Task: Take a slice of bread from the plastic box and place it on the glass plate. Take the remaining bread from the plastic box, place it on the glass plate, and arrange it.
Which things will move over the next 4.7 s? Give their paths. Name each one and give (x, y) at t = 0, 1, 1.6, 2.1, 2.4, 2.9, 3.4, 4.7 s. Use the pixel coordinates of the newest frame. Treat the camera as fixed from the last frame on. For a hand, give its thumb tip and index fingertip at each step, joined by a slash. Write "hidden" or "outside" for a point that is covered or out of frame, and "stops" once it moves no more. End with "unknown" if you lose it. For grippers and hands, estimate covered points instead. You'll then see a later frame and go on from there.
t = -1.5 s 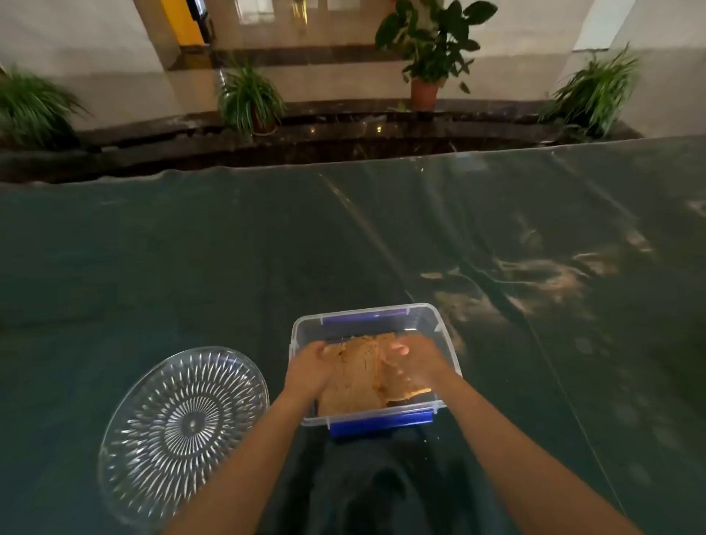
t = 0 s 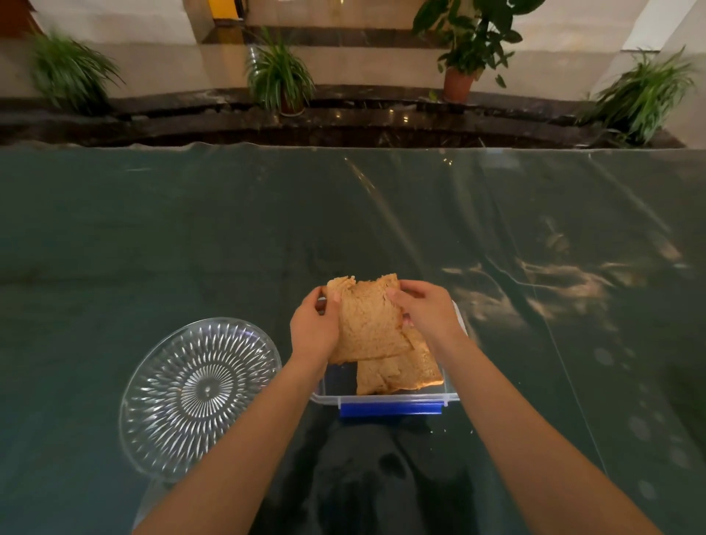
slice of brown bread: (365, 319) (204, 358) (202, 361) (203, 351) stops
stack of brown bread slices: (399, 371) (399, 371) (399, 371) (399, 371) (399, 371) (390, 355) (388, 357) (392, 348)
left hand: (332, 290)/(331, 285) (182, 339)/(183, 345) (184, 344)/(183, 346) (202, 307)/(204, 286) (296, 316)/(301, 294) (372, 348)/(369, 348) (363, 349)/(363, 353) (374, 342)/(370, 333)
right hand: (389, 288)/(394, 279) (230, 329)/(239, 328) (234, 337)/(245, 330) (247, 325)/(272, 301) (341, 313)/(346, 312) (418, 347)/(418, 343) (409, 346)/(411, 345) (415, 329)/(413, 334)

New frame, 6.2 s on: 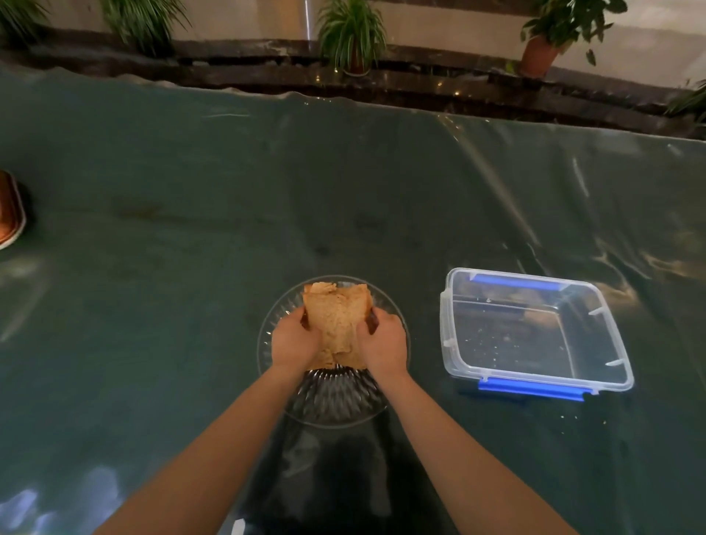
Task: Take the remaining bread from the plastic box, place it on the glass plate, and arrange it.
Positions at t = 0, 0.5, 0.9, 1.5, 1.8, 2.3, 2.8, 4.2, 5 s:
slice of brown bread: (323, 288) (323, 288) (323, 288) (323, 288) (323, 288) (323, 288) (323, 288) (323, 288) (336, 309)
stack of brown bread slices: (338, 328) (336, 332) (336, 340) (334, 346) (334, 346) (335, 345) (336, 347) (332, 374) (334, 375)
left hand: (312, 324)/(318, 320) (309, 324)/(314, 311) (312, 330)/(310, 311) (311, 333)/(309, 315) (311, 337)/(306, 322) (310, 342)/(303, 330) (308, 345)/(304, 331) (302, 355)/(298, 338) (313, 290)/(311, 306)
right hand: (362, 319)/(365, 314) (354, 327)/(367, 312) (353, 333)/(368, 316) (351, 341)/(364, 324) (352, 355)/(375, 337) (358, 353)/(371, 340) (360, 354)/(365, 351) (355, 361)/(364, 357) (364, 292)/(365, 307)

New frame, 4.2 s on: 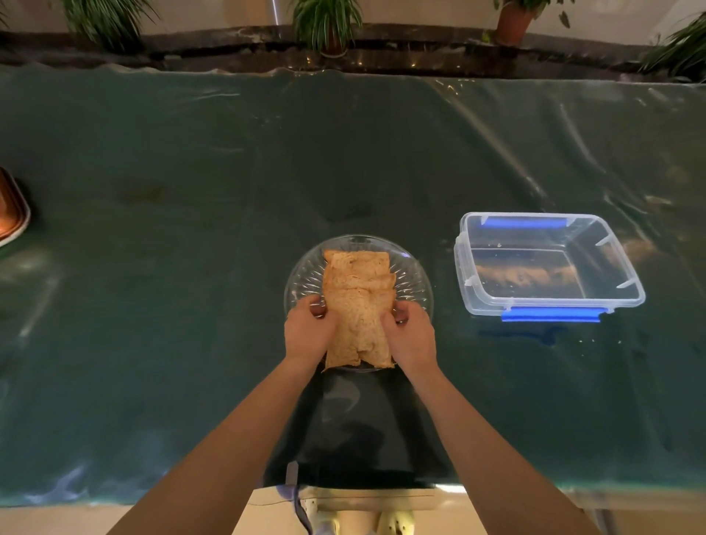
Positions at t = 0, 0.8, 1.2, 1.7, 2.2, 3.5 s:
left hand: (332, 306)/(324, 294) (332, 248)/(332, 263) (326, 240)/(326, 243) (326, 252)/(326, 246) (332, 254)/(332, 244) (335, 305)/(324, 288)
right hand: (384, 307)/(390, 305) (382, 245)/(383, 262) (387, 242)/(382, 249) (390, 244)/(390, 245) (387, 252)/(388, 249) (382, 313)/(390, 309)

